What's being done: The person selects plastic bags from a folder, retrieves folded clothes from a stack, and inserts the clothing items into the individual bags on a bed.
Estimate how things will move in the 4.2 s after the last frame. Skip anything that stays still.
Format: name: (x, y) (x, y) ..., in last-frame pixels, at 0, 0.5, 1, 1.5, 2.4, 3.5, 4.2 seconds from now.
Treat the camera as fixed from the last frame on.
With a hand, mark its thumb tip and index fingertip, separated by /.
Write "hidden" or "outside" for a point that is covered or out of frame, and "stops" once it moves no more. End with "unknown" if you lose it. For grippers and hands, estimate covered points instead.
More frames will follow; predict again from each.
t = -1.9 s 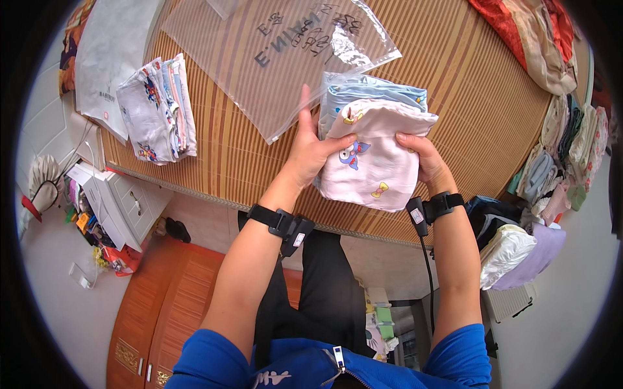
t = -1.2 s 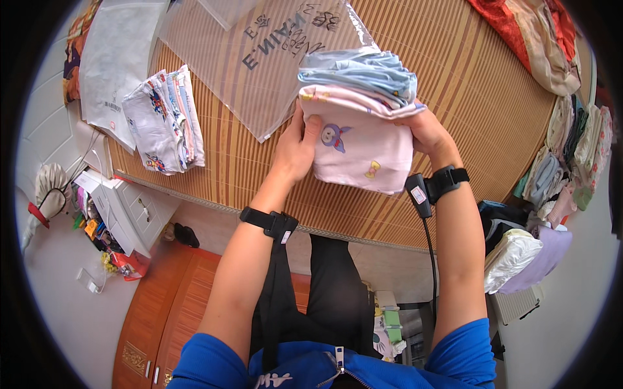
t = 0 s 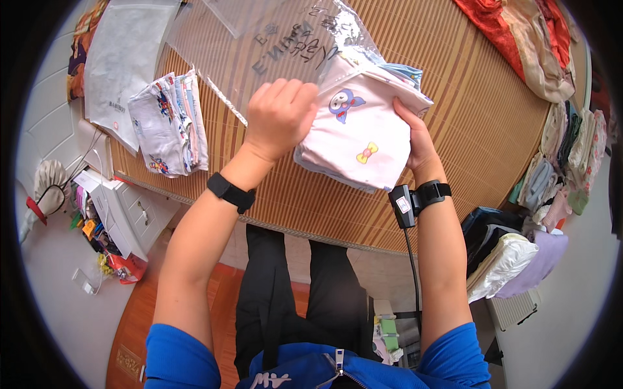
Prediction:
stack of folded pink and blue clothes: (360, 123) (363, 118) (368, 119) (360, 116) (368, 108) (366, 113) (345, 122)
clear plastic zip bag with handwriting: (273, 47) (273, 64) (280, 66) (277, 65) (287, 72) (282, 81) (274, 73)
left hand: (309, 100)/(308, 98) (289, 132)/(263, 134) (282, 121)/(264, 130) (283, 126)/(266, 123) (281, 125)/(276, 122) (269, 135)/(269, 131) (272, 133)/(258, 122)
right hand: (393, 100)/(376, 99) (396, 122)/(385, 116) (390, 129)/(374, 125) (383, 129)/(360, 121) (298, 138)/(288, 119) (297, 135)/(290, 121) (364, 137)/(397, 117)

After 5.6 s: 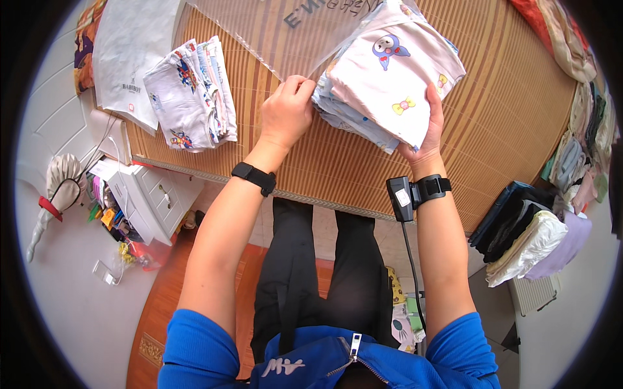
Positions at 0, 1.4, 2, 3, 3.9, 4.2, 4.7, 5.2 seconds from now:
stack of folded pink and blue clothes: (391, 76) (381, 64) (379, 62) (387, 70) (352, 79) (337, 76) (342, 68) (351, 49)
clear plastic zip bag with handwriting: (292, 27) (282, 20) (280, 17) (297, 20) (284, 21) (305, 16) (295, 8) (301, 20)
left hand: (306, 94)/(312, 86) (299, 76)/(286, 75) (297, 77)/(293, 68) (370, 71)/(374, 54) (406, 26)/(404, 21) (411, 32)/(410, 29) (274, 88)/(262, 82) (294, 94)/(302, 99)
right hand: (435, 85)/(402, 71) (395, 85)/(376, 75) (387, 80)/(373, 72) (401, 87)/(383, 75) (387, 87)/(377, 71) (363, 83)/(367, 67) (377, 70)/(375, 63) (367, 64)/(355, 58)

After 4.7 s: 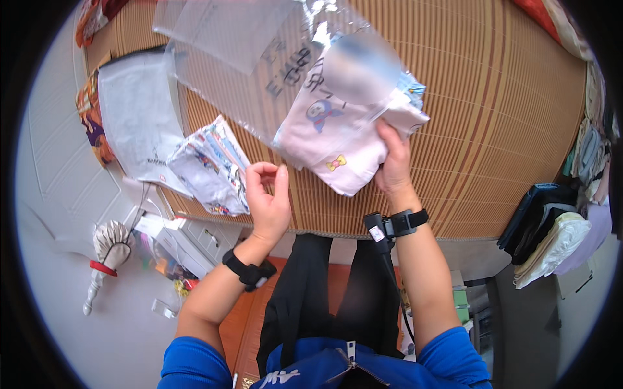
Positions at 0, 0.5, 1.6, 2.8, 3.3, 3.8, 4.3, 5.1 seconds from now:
stack of folded pink and blue clothes: (346, 122) (347, 105) (384, 139) (364, 99) (346, 71) (336, 60) (322, 49) (304, 61)
clear plastic zip bag with handwriting: (282, 76) (294, 76) (358, 118) (362, 113) (371, 117) (364, 117) (360, 115) (349, 117)
left hand: (286, 165)/(275, 160) (307, 157)/(316, 158) (366, 226)/(363, 228) (371, 170)/(357, 167) (355, 208)/(358, 214) (351, 215)/(353, 223) (340, 220)/(342, 228) (355, 219)/(352, 231)
right hand: (378, 124)/(376, 110) (367, 125)/(356, 111) (383, 167)/(379, 150) (375, 148)/(375, 123) (340, 113)/(346, 98) (363, 75)/(360, 68) (345, 60)/(357, 60) (333, 107)/(287, 90)

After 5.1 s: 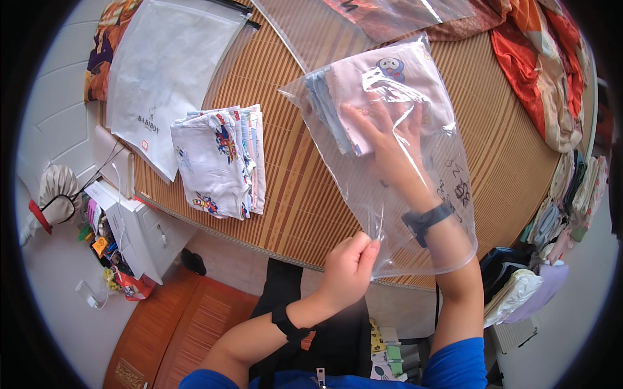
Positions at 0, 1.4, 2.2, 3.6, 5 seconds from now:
stack of folded white cartoon-print clothes: (218, 162) (218, 162) (218, 162) (243, 164) (266, 184)
left hand: (376, 246)/(368, 257) (345, 223)/(343, 231) (207, 175)/(190, 167) (244, 190)/(225, 162) (263, 193)/(267, 156)
right hand: (377, 142)/(351, 111) (410, 200)/(421, 177) (290, 225)/(307, 203) (256, 176)/(283, 160) (255, 188)/(294, 159)

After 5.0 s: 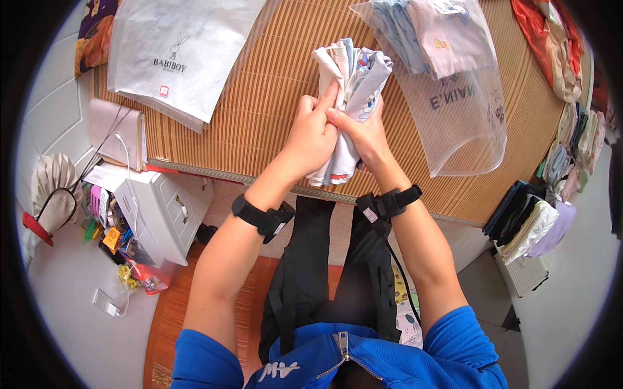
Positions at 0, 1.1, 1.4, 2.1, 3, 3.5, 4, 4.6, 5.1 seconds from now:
clear plastic zip bag with handwriting: (450, 83) (450, 83) (452, 89) (446, 89) (436, 82) (435, 84) (444, 76) (457, 82) (435, 84)
stack of folded white cartoon-print clothes: (349, 105) (469, 237) (479, 183) (478, 160) (477, 146) (495, 157) (479, 147) (484, 142) (476, 143)
left hand: (335, 120)/(338, 80) (449, 204)/(454, 185) (448, 160)/(457, 157) (440, 163)/(445, 163) (438, 163)/(438, 166) (436, 161)/(435, 164) (467, 128)/(475, 125) (497, 141)/(500, 143) (424, 161)/(428, 165)
right hand: (333, 112)/(360, 86) (472, 242)/(460, 214) (480, 189)/(473, 170) (478, 158)/(483, 152) (483, 151)/(486, 149) (487, 167)/(515, 163) (453, 140)/(473, 123) (451, 133)/(466, 119) (457, 128)/(477, 115)

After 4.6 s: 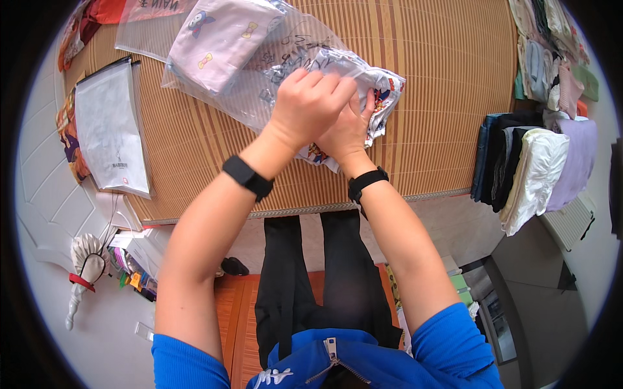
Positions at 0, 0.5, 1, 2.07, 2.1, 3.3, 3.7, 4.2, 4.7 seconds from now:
stack of folded pink and blue clothes: (222, 43) (222, 43) (222, 43) (222, 43) (222, 43) (218, 53) (229, 36) (244, 34) (245, 27)
clear plastic zip bag with handwriting: (263, 66) (264, 80) (266, 88) (276, 82) (275, 81) (270, 80) (269, 72) (278, 70) (283, 59)
stack of folded white cartoon-print clothes: (358, 97) (336, 106) (333, 105) (340, 110) (340, 108) (318, 100) (305, 101) (308, 103) (305, 93)
left hand: (341, 91)/(340, 90) (287, 158)/(285, 162) (304, 163)/(303, 168) (305, 157)/(296, 154) (305, 156)/(297, 154) (303, 169)/(298, 164) (281, 176)/(276, 167) (296, 108)/(288, 94) (307, 113)/(312, 100)
right hand: (311, 112)/(319, 86) (308, 105)/(327, 74) (298, 136)/(301, 101) (372, 125)/(361, 119) (371, 126)/(361, 120) (350, 128)/(334, 109) (386, 106)/(345, 85) (354, 106)/(334, 93) (342, 98)/(315, 68)

